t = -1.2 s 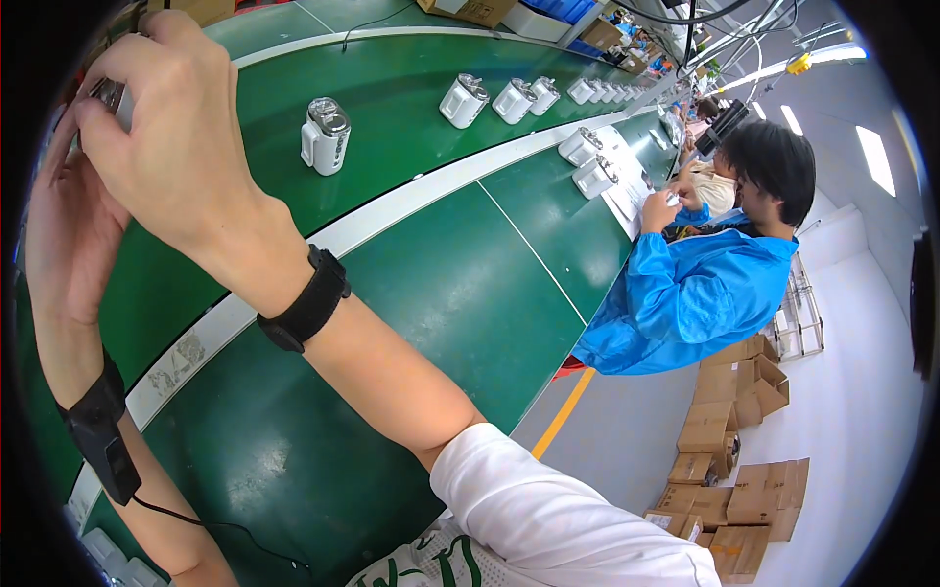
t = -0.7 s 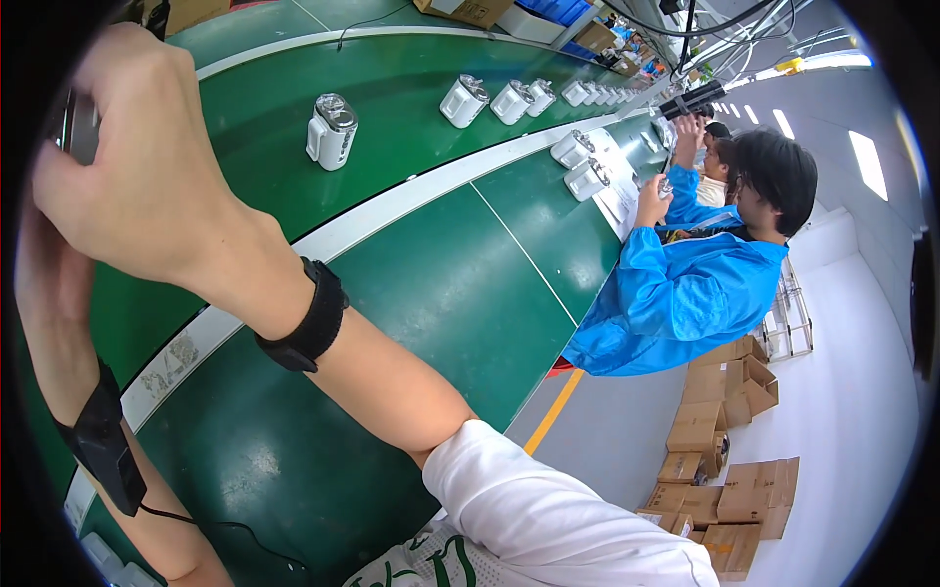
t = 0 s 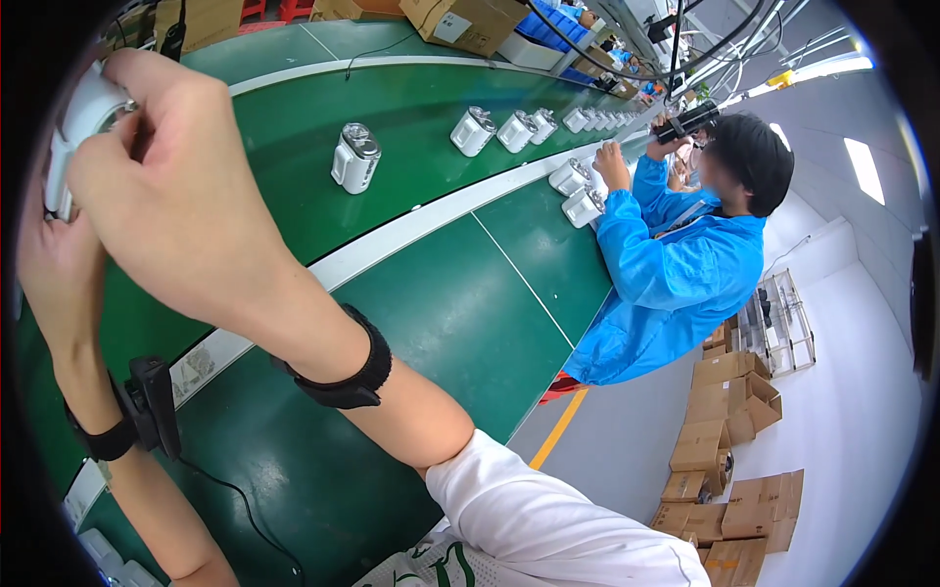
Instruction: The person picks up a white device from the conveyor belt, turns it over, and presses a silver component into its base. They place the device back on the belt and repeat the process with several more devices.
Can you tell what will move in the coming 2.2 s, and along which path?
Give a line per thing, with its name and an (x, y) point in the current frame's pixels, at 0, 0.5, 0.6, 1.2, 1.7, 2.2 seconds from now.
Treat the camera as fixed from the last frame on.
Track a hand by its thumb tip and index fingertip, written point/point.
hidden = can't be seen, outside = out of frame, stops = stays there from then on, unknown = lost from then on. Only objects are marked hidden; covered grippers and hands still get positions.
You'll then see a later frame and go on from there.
white device with silver base: (85, 129) (93, 143) (85, 140) (88, 140) (125, 119) (269, 203)
right hand: (100, 161)/(84, 125) (119, 178)/(136, 52) (114, 183)/(135, 49) (139, 193)/(140, 62) (127, 164)/(186, 24) (259, 225)/(265, 162)

